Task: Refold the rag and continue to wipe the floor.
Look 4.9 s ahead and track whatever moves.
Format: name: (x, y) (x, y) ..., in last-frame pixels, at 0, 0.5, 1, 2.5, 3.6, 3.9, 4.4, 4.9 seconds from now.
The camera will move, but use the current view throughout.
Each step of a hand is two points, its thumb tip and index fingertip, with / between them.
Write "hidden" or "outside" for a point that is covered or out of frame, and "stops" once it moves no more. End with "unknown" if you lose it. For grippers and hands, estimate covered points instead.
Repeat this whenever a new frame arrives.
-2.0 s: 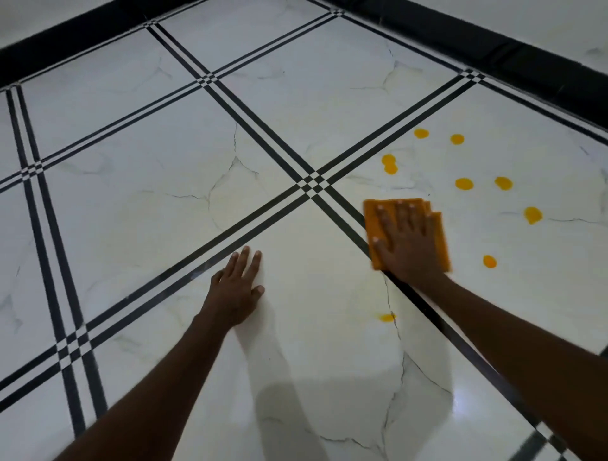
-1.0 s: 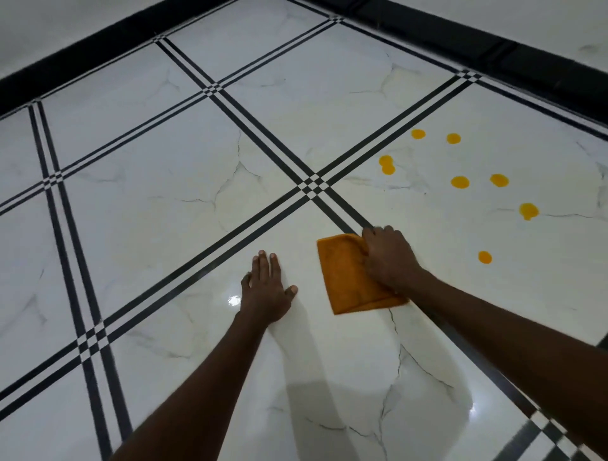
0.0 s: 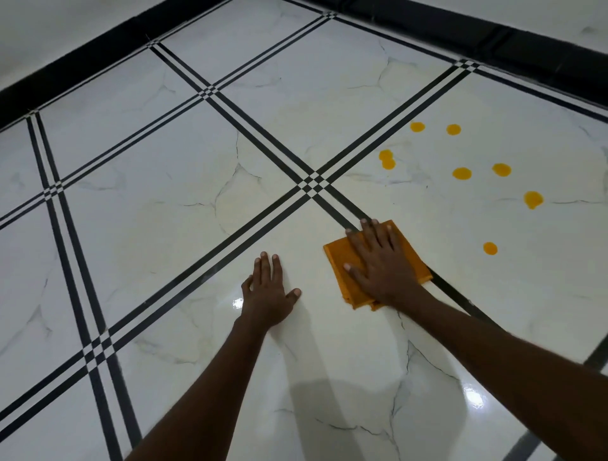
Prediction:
orange rag: (376, 264) (419, 255) (482, 250) (536, 267) (439, 199) (493, 158) (434, 176) (382, 176)
left hand: (297, 287)/(273, 253) (318, 276)/(307, 246) (328, 280)/(327, 242) (404, 258)/(397, 216) (392, 200)/(377, 177) (359, 179)/(332, 149) (350, 195)/(332, 148) (331, 205)/(324, 151)
right hand: (346, 261)/(355, 230) (395, 244)/(401, 216) (455, 235)/(470, 207) (512, 246)/(547, 225) (417, 195)/(435, 171) (466, 149)/(491, 139) (416, 170)/(427, 153) (363, 179)/(366, 154)

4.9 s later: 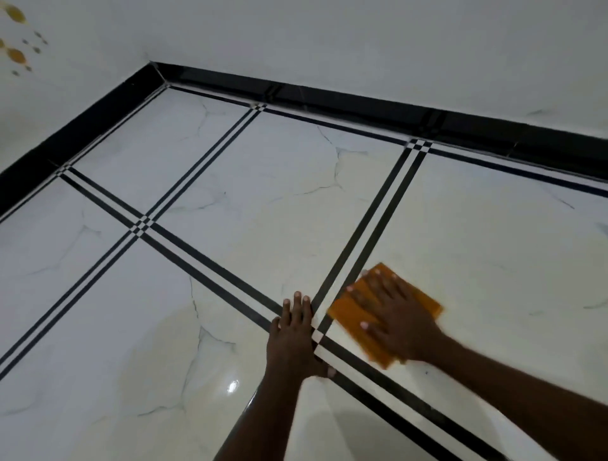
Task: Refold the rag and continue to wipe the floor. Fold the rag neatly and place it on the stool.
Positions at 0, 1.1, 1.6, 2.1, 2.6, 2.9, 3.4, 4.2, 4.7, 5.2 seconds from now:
orange rag: (385, 314) (467, 329) (428, 299) (469, 324) (452, 362) (485, 277) (401, 265) (431, 306) (383, 240) hidden
left hand: (335, 367)/(306, 293) (347, 355)/(318, 302) (373, 354)/(337, 307) (370, 356)/(335, 310) (388, 353)/(356, 298) (382, 351)/(354, 299) (352, 356)/(324, 307) (369, 333)/(349, 290) (366, 244)/(363, 257) unknown
right hand: (363, 322)/(356, 285) (442, 331)/(438, 291) (408, 304)/(403, 270) (444, 320)/(439, 284) (423, 360)/(420, 317) (457, 274)/(465, 248) (369, 269)/(381, 239) (404, 308)/(407, 274) (394, 207)/(376, 226) unknown

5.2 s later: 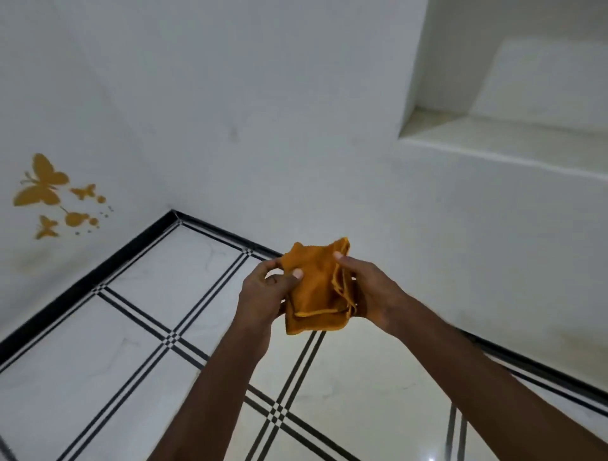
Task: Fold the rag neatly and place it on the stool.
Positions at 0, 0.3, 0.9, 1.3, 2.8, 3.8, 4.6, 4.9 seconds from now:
orange rag: (317, 287) (346, 216) hidden hidden hidden hidden hidden hidden
left hand: (300, 272)/(289, 259) (298, 169)/(266, 139) unknown
right hand: (330, 251)/(327, 265) (373, 215)/(371, 219) unknown

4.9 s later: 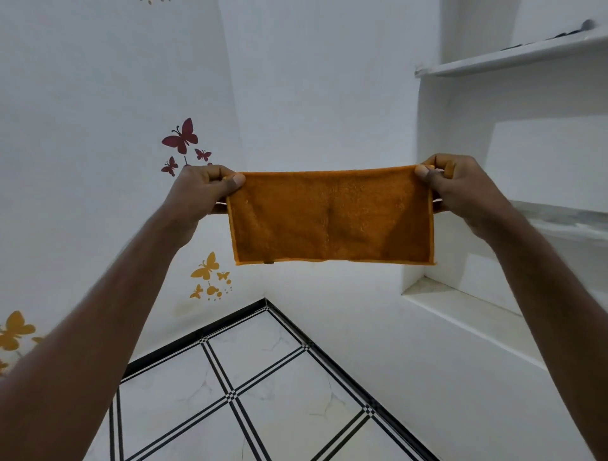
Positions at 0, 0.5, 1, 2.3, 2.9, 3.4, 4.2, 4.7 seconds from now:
orange rag: (332, 216) (331, 278) (333, 280) (543, 450) hidden hidden hidden hidden
left hand: (242, 174)/(243, 184) (295, 230)/(293, 233) (346, 252)/(331, 252) (421, 348)/(438, 374) unknown
right hand: (416, 166)/(415, 178) (362, 225)/(365, 229) (363, 224)/(342, 245) (576, 427)/(557, 418) unknown

